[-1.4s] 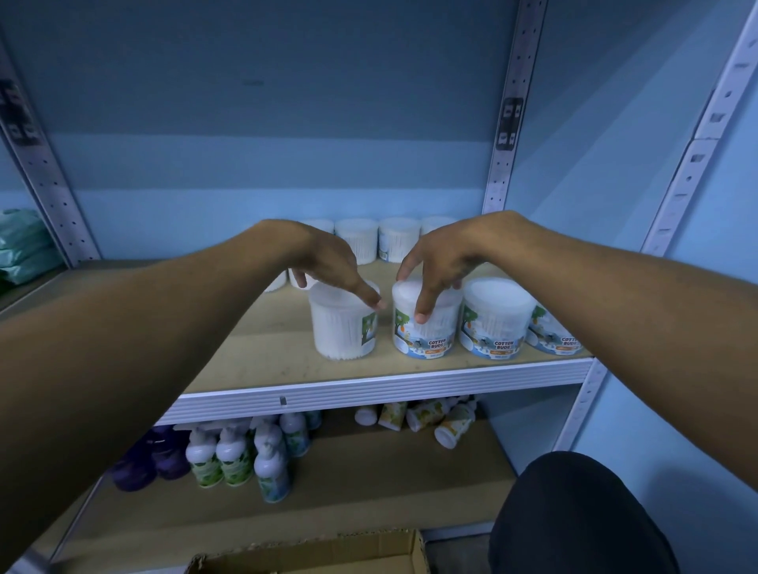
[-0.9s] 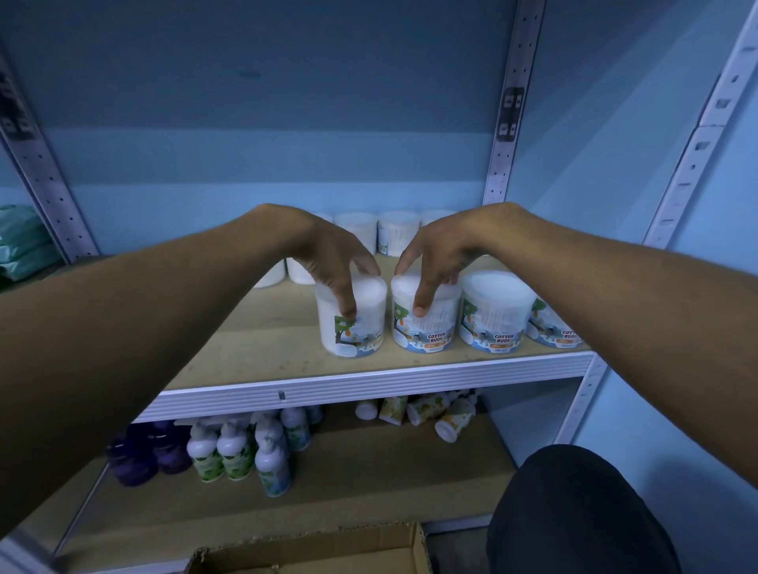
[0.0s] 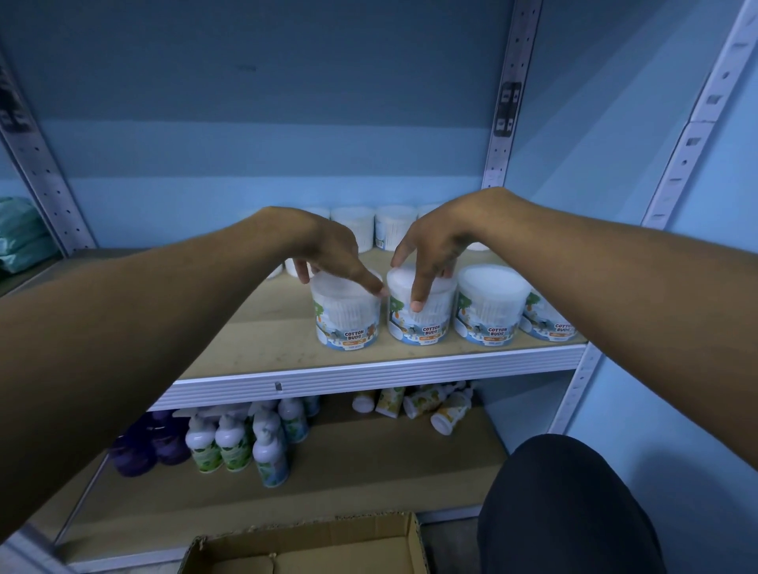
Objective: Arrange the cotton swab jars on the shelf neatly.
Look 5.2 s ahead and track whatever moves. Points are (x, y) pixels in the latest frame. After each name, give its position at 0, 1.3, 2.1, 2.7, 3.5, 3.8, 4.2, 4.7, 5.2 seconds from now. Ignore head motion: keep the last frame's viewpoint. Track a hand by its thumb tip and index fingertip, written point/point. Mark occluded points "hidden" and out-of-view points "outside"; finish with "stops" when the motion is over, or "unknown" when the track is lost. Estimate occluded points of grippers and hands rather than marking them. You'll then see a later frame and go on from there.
cotton swab jar: (420, 305) (425, 313) (408, 322) stops
cotton swab jar: (275, 271) (275, 271) (275, 271) (275, 271) (260, 259) (255, 266) (242, 281) (223, 303) (213, 316)
cotton swab jar: (295, 267) (295, 267) (295, 267) (295, 267) (297, 249) (291, 254) (280, 271) (265, 298) (251, 312)
left hand: (388, 295)/(352, 272) (382, 309)/(354, 290) (333, 246)/(306, 259) (254, 246)/(243, 210) (272, 245)/(256, 227) (266, 251)/(251, 228) (254, 267)/(235, 243) (236, 291)/(206, 283) (206, 313)/(200, 274)
right hand: (408, 307)/(395, 264) (407, 310)/(394, 267) (372, 269)/(371, 249) (311, 254)/(308, 218) (283, 248)/(287, 221) (279, 256)/(283, 224) (261, 266)/(272, 237) (244, 292)/(258, 257) (266, 317)/(236, 272)

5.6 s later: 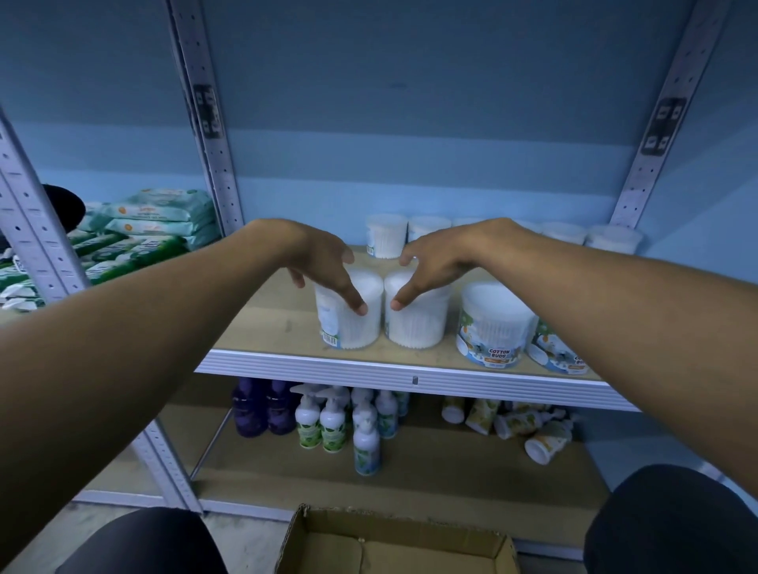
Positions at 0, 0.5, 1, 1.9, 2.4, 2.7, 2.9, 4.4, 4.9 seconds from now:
cotton swab jar: (416, 309) (421, 312) (422, 312) (421, 316) (421, 320) (423, 321) (423, 321) (431, 322) (431, 322)
left hand: (369, 308)/(352, 259) (376, 310)/(349, 280) (373, 309)/(369, 274) (368, 306)/(361, 273) (375, 304)/(357, 284) (380, 306)/(355, 284) (381, 305)/(357, 285) (405, 279)/(385, 253) (501, 266)/(486, 241)
right hand: (390, 305)/(408, 264) (415, 311)/(405, 273) (394, 306)/(424, 277) (400, 308)/(408, 278) (418, 315)/(397, 277) (421, 317)/(400, 280) (420, 316)/(400, 279) (433, 278)/(427, 253) (561, 271)/(548, 257)

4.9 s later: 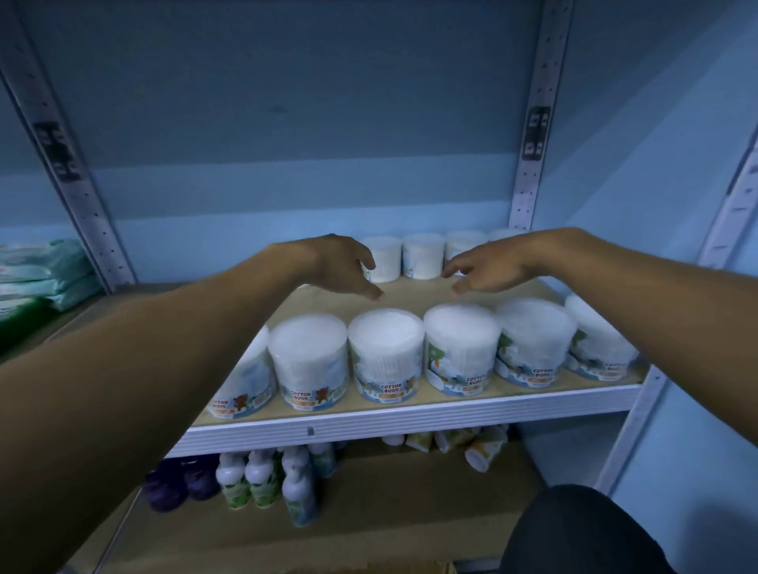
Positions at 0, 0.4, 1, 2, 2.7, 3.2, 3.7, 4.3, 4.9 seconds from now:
cotton swab jar: (465, 245) (465, 245) (467, 253) (467, 256) (473, 268) (478, 281) (481, 284) (482, 284) (488, 288)
cotton swab jar: (507, 236) (507, 236) (508, 248) (514, 253) (526, 266) (536, 278) (543, 277) stops
left hand: (386, 293)/(376, 266) (453, 281)/(442, 257) (481, 248)/(472, 224) (484, 252)/(474, 232) (490, 263)/(478, 243) (496, 276)/(481, 257) (501, 279)/(477, 265) (494, 283)/(484, 252) (518, 281)/(479, 260)
right hand: (450, 288)/(442, 273) (514, 277)/(503, 268) (501, 247)/(505, 220) (502, 247)/(500, 225) (512, 263)/(506, 242) (524, 275)/(516, 254) (520, 273)/(516, 259) (515, 271)/(526, 251) (538, 279)/(514, 257)

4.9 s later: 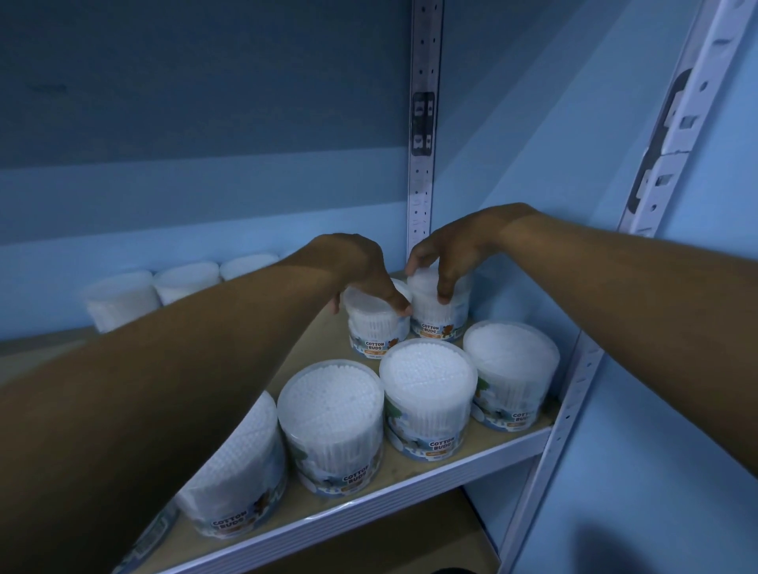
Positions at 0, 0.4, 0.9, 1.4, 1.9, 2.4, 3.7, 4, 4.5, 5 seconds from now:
cotton swab jar: (379, 322) (379, 321) (381, 321) (381, 321) (387, 324) (392, 326) (396, 329) (387, 333) stops
cotton swab jar: (439, 307) (440, 308) (441, 307) (442, 308) (453, 311) (462, 314) (469, 314) (468, 307) stops
left hand: (412, 311)/(370, 283) (406, 324)/(379, 292) (415, 317)/(380, 292) (418, 315)/(378, 291) (416, 300)/(382, 282) (427, 307)/(386, 293) (432, 318)/(386, 304) (422, 294)/(375, 292) (321, 288)/(289, 272) (272, 295)/(260, 258)
right hand: (436, 304)/(409, 275) (435, 309)/(413, 274) (433, 307)/(414, 273) (435, 309)/(412, 273) (441, 312)/(420, 279) (448, 319)/(426, 284) (453, 326)/(431, 288) (434, 306)/(422, 273) (367, 298)/(358, 269) (311, 297)/(302, 254)

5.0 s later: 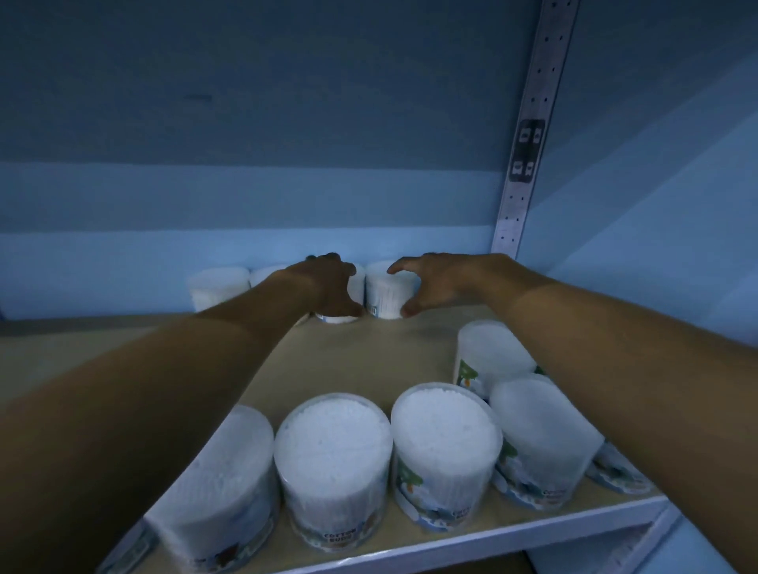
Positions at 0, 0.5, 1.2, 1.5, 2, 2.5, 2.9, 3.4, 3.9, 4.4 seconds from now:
cotton swab jar: (340, 295) (338, 296) (342, 301) (344, 310) (338, 343) (331, 361) (329, 360) (318, 365) (322, 360) (316, 364)
cotton swab jar: (390, 290) (388, 292) (394, 298) (400, 308) (403, 336) (403, 350) (402, 351) (394, 350) stops
left hand: (366, 306)/(353, 267) (365, 289)/(350, 271) (366, 293)/(353, 266) (370, 299)/(357, 274) (373, 320)/(355, 299) (370, 341)/(345, 313) (365, 349)/(360, 298) (365, 347)/(341, 315) (353, 356)/(345, 310) (360, 354)/(328, 322)
right hand: (402, 312)/(392, 268) (375, 306)/(376, 259) (383, 297)/(373, 268) (388, 303)/(375, 268) (384, 325)/(372, 293) (393, 349)/(369, 305) (379, 343)/(396, 309) (387, 346)/(375, 308) (376, 342)/(394, 306) (388, 356)/(369, 286)

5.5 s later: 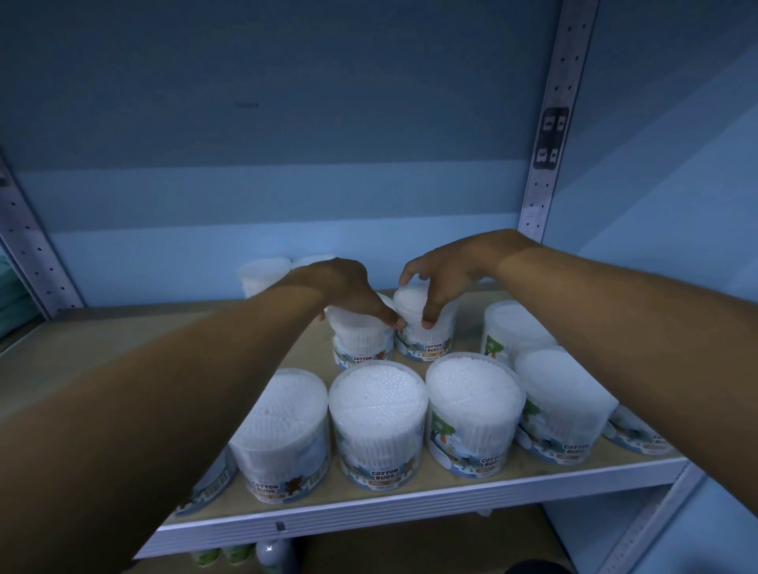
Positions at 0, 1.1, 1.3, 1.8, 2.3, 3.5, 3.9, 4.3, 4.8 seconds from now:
cotton swab jar: (361, 331) (364, 335) (364, 336) (367, 339) (371, 340) stops
cotton swab jar: (425, 323) (432, 330) (435, 334) (443, 336) (448, 337) (436, 344) (436, 344) (436, 344) hidden
left hand: (401, 322)/(360, 298) (398, 331)/(368, 304) (400, 338)/(368, 307) (404, 345)/(370, 314) (410, 350)/(373, 321) (353, 308)/(325, 298) (293, 300)/(279, 270) (278, 284)/(261, 244) (282, 286)/(280, 254)
right hand: (421, 327)/(401, 284) (413, 329)/(405, 295) (413, 336)/(404, 301) (418, 350)/(408, 311) (425, 355)/(416, 313) (390, 321)/(388, 294) (344, 305)/(340, 276) (312, 293)/(314, 248) (298, 282)/(302, 256)

